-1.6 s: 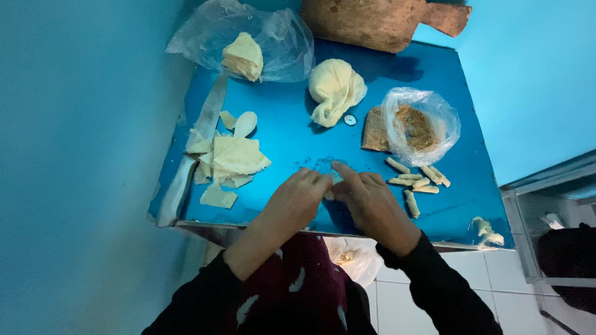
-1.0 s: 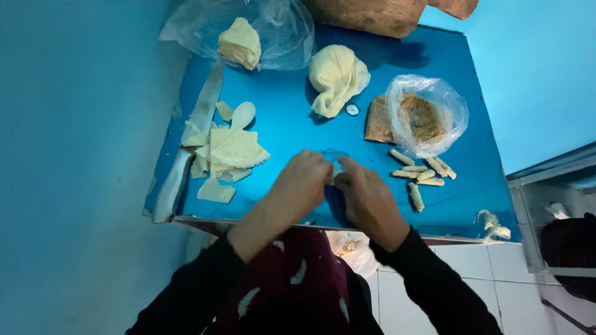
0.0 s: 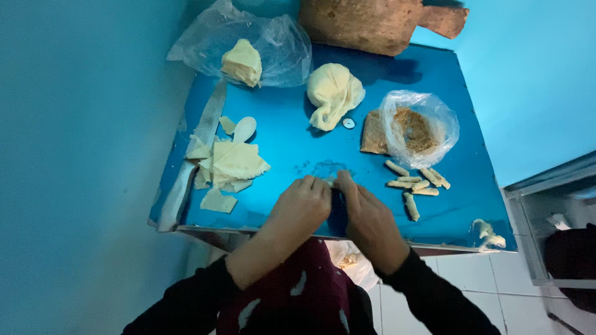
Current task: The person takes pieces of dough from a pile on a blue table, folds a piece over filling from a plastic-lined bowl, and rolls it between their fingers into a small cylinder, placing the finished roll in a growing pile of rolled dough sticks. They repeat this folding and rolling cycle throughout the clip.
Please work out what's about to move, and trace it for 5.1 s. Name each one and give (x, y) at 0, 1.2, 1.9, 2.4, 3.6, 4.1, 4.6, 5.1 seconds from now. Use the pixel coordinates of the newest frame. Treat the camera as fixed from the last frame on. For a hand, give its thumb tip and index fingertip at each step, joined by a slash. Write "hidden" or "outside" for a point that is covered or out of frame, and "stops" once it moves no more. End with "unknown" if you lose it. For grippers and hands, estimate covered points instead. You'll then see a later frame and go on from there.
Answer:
small filled dough roll: (332, 182) (422, 172) stops
pale dough wrapper: (238, 159) (238, 154) (306, 186) (307, 183) (291, 190) (342, 188) (324, 191) (343, 154)
thin rounded dough wrapper: hidden (234, 155) (304, 187) (307, 184) (290, 191) (339, 181) (320, 192) (241, 188)
pale wedge-shaped dough sheet: (238, 159) (236, 155) (305, 187) (307, 184) (285, 188) (238, 165) stops
left hand: (315, 203)/(318, 189) (248, 199)/(237, 176) (301, 196)/(307, 194) (281, 184)/(286, 189) (278, 184)/(282, 186) (237, 168)/(225, 153) (310, 199)/(309, 182) (235, 184)/(238, 178)
right hand: (351, 204)/(341, 173) (250, 167)/(245, 136) (317, 199)/(337, 161) (372, 166)/(373, 145) (311, 209)/(315, 166) (351, 179)/(355, 156) (337, 183)/(347, 154) (360, 153)/(377, 127)

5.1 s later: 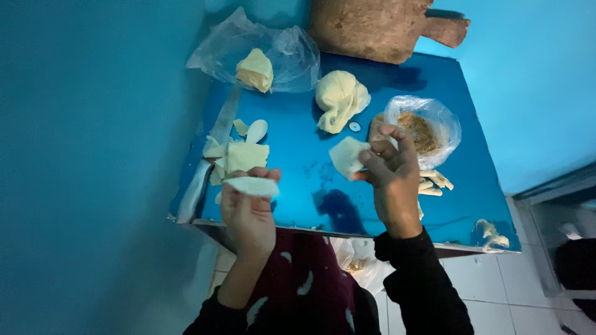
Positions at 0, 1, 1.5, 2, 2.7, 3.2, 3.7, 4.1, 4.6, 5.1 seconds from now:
pale dough wrapper: (349, 156) (336, 197) stops
thin rounded dough wrapper: (252, 186) (300, 195) (284, 165) (275, 164) stops
left hand: (246, 184)/(249, 178) (297, 185)/(301, 171) (284, 165)/(286, 149) (328, 234)/(333, 211) (324, 236)/(328, 213) (321, 237)/(326, 215) (320, 211)/(309, 204) (320, 209)/(309, 207) (326, 205)/(322, 201) (329, 213)/(336, 206)
right hand: (365, 155)/(382, 130) (503, 269)/(487, 239) (515, 253)/(495, 240) (353, 198)/(329, 181) (360, 194)/(347, 178) (414, 151)/(420, 130) (360, 179)/(362, 169) (347, 209)/(338, 181) (357, 202)/(355, 168) (355, 215)/(344, 170)

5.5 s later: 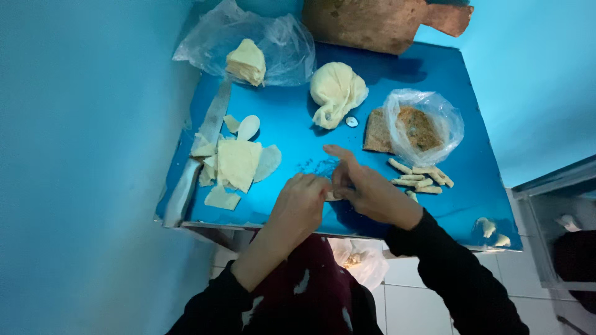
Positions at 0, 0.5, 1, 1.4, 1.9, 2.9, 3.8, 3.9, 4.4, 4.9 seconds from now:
pale dough wrapper: (332, 195) (330, 191) (329, 190) (328, 189) (360, 172) (443, 187) stops
thin rounded dough wrapper: (268, 161) (268, 161) (268, 161) (268, 161) (270, 160) (289, 195) (324, 184) (327, 180) (321, 186) (336, 203)
left hand: (322, 195)/(324, 194) (320, 189)/(323, 188) (321, 193)/(318, 191) (316, 211)/(317, 197) (270, 171)/(254, 155) (282, 152)/(287, 148) (320, 179)/(317, 166) (324, 187)/(314, 162) (314, 211)/(315, 197) (329, 236)/(325, 209)
right hand: (337, 194)/(328, 150) (337, 190)/(328, 151) (342, 194)/(325, 160) (349, 205)/(334, 173) (362, 176)/(369, 153) (306, 162)/(311, 114) (334, 191)/(351, 142) (346, 190)/(364, 145) (339, 188)/(336, 146) (353, 201)/(323, 184)

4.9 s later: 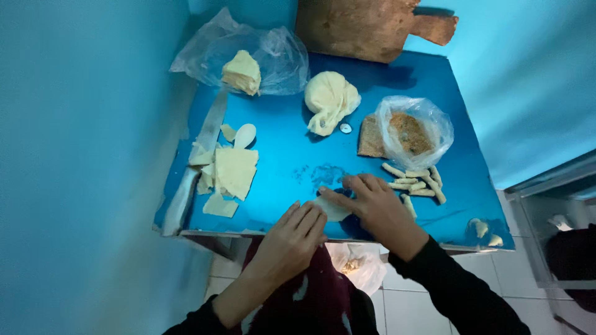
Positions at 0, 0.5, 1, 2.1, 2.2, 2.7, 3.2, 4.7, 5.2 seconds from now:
thin rounded dough wrapper: (332, 207) (332, 207) (330, 211) (335, 211) (335, 211) (336, 211) (334, 207) (330, 208) (332, 193)
left hand: (327, 241)/(322, 214) (332, 243)/(327, 217) (331, 246)/(334, 221) (318, 211)/(308, 212) (323, 212)/(312, 212) (315, 225)/(330, 213) (322, 216)/(330, 211) (319, 211)/(323, 208) (337, 210)/(320, 172)
right hand: (349, 205)/(319, 189) (367, 191)/(344, 174) (397, 145)/(397, 118) (352, 223)/(361, 177) (356, 219)/(362, 176) (354, 220)/(356, 178) (342, 219)/(331, 182) (342, 213)/(339, 175) (359, 214)/(343, 177)

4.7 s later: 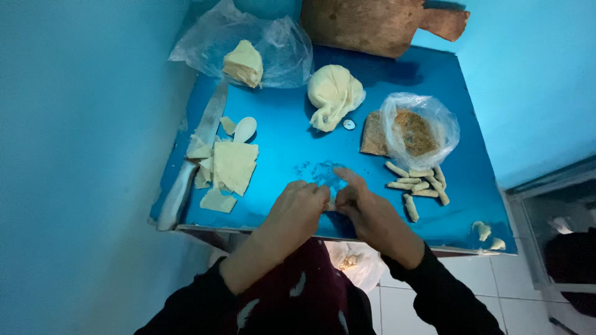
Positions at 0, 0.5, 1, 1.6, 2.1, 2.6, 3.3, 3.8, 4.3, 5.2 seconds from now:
thin rounded dough wrapper: (331, 206) (333, 190) (345, 187) hidden hidden hidden hidden hidden hidden hidden
thin triangular dough wrapper: (235, 165) (235, 165) (235, 165) (277, 168) (308, 179) (380, 171) (332, 201) stops
pale angular dough sheet: hidden hidden (241, 163) (276, 168) (304, 178) (260, 179) (248, 182) stops
left hand: (319, 208)/(323, 205) (337, 208)/(321, 169) (234, 157)/(216, 135) (267, 154)/(265, 152) (302, 179)/(293, 163) (254, 171)/(247, 155) (319, 233)/(322, 216) (317, 233)/(322, 214) (313, 226)/(316, 212) (318, 207)/(307, 202)
right hand: (342, 211)/(340, 172) (359, 213)/(345, 175) (347, 192)/(352, 162) (326, 180)/(335, 146) (318, 183)/(328, 153) (386, 160)/(398, 138) (355, 197)/(321, 182) (426, 145)/(416, 127) (410, 143)/(417, 123) (351, 202)/(347, 173)

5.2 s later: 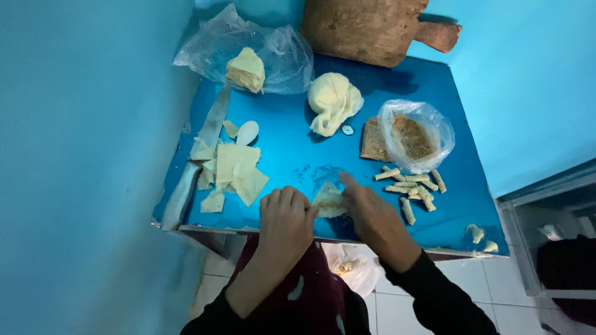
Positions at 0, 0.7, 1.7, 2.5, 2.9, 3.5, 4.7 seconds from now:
thin triangular dough wrapper: (329, 201) (328, 199) (331, 200) (325, 199) (326, 198) (324, 199) (446, 192)
left hand: (316, 211)/(305, 206) (317, 218)/(327, 213) (319, 212)/(325, 208) (318, 207)/(318, 204) (314, 197)/(314, 198) (310, 202)/(312, 204) (251, 175)/(252, 171)
right hand: (349, 206)/(345, 177) (349, 213)/(340, 176) (348, 207)/(340, 175) (331, 202)/(330, 165) (333, 200)/(331, 159) (336, 202)/(331, 167) (442, 200)/(470, 174)

